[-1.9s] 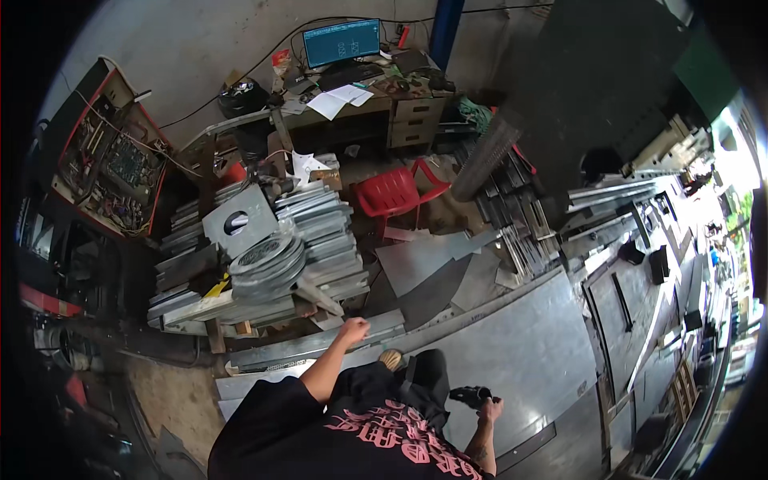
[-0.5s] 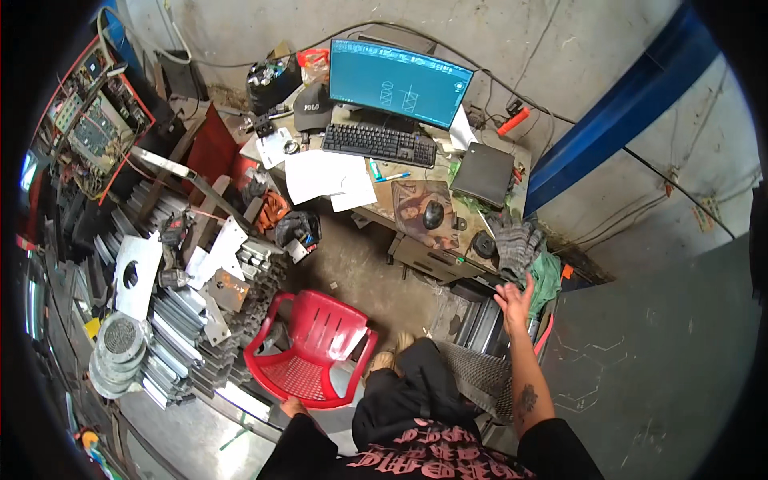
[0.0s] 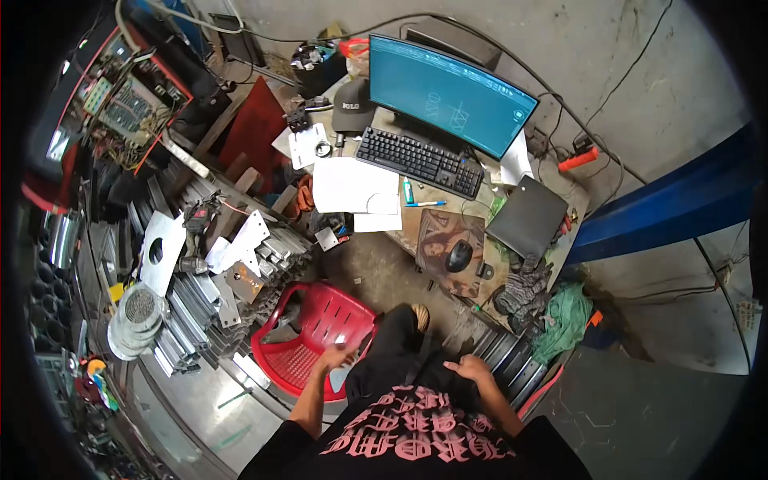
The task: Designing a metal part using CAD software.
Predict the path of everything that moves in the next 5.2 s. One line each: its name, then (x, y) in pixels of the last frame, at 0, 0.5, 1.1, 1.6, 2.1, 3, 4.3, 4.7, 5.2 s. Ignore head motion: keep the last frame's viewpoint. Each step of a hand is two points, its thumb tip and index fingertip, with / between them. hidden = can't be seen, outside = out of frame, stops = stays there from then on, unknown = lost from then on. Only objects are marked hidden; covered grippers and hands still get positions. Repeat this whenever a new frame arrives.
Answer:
left hand: (352, 344)/(350, 355) (341, 298)/(333, 300) (379, 116)/(376, 118) (390, 122)/(388, 119) (383, 128)/(382, 119) (377, 145)/(377, 132) stops
right hand: (442, 367)/(459, 372) (417, 353)/(420, 362) (447, 269)/(463, 259) (458, 265)/(473, 253) (461, 257)/(475, 246) stops

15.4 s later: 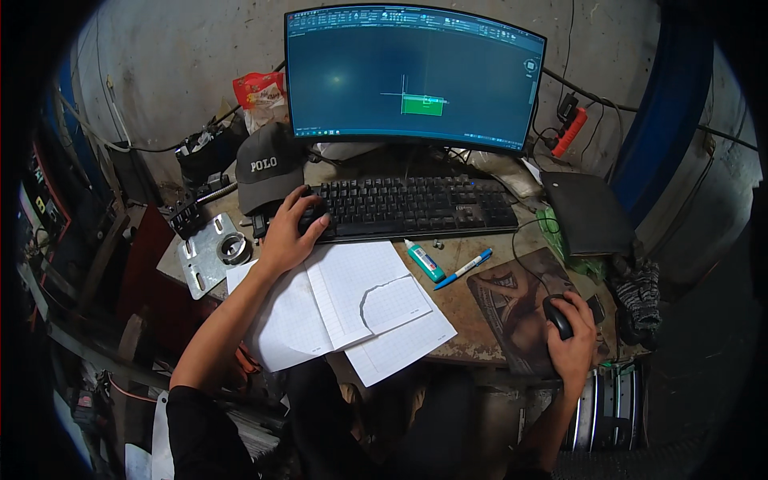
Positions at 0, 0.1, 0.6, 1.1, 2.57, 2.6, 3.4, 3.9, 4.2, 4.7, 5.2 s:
left hand: (325, 218)/(316, 199) (327, 215)/(317, 193) (419, 237)/(420, 194) (467, 217)/(452, 188) (472, 224)/(461, 206) (473, 224)/(462, 206) (469, 223)/(458, 206) stops

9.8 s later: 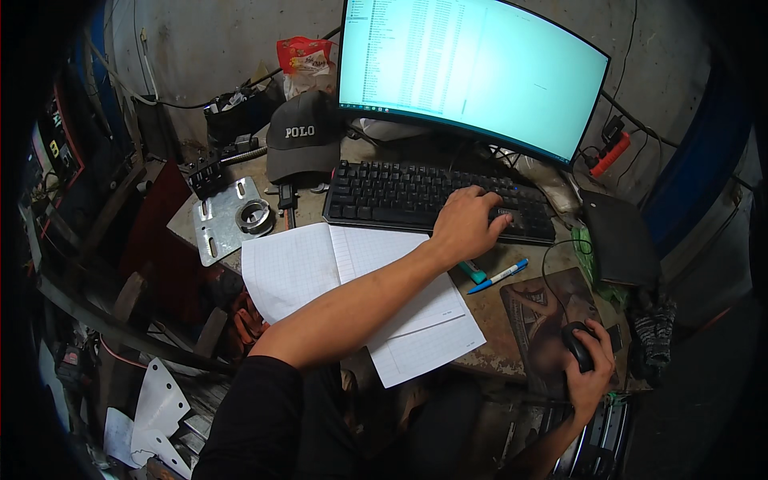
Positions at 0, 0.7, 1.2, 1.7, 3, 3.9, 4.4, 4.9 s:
left hand: (507, 218)/(495, 203) (506, 218)/(495, 203) (507, 218)/(494, 203) (507, 218)/(495, 202) (478, 197)/(469, 183) (417, 209)/(414, 190) (418, 214)/(417, 193) (455, 235)/(458, 199)

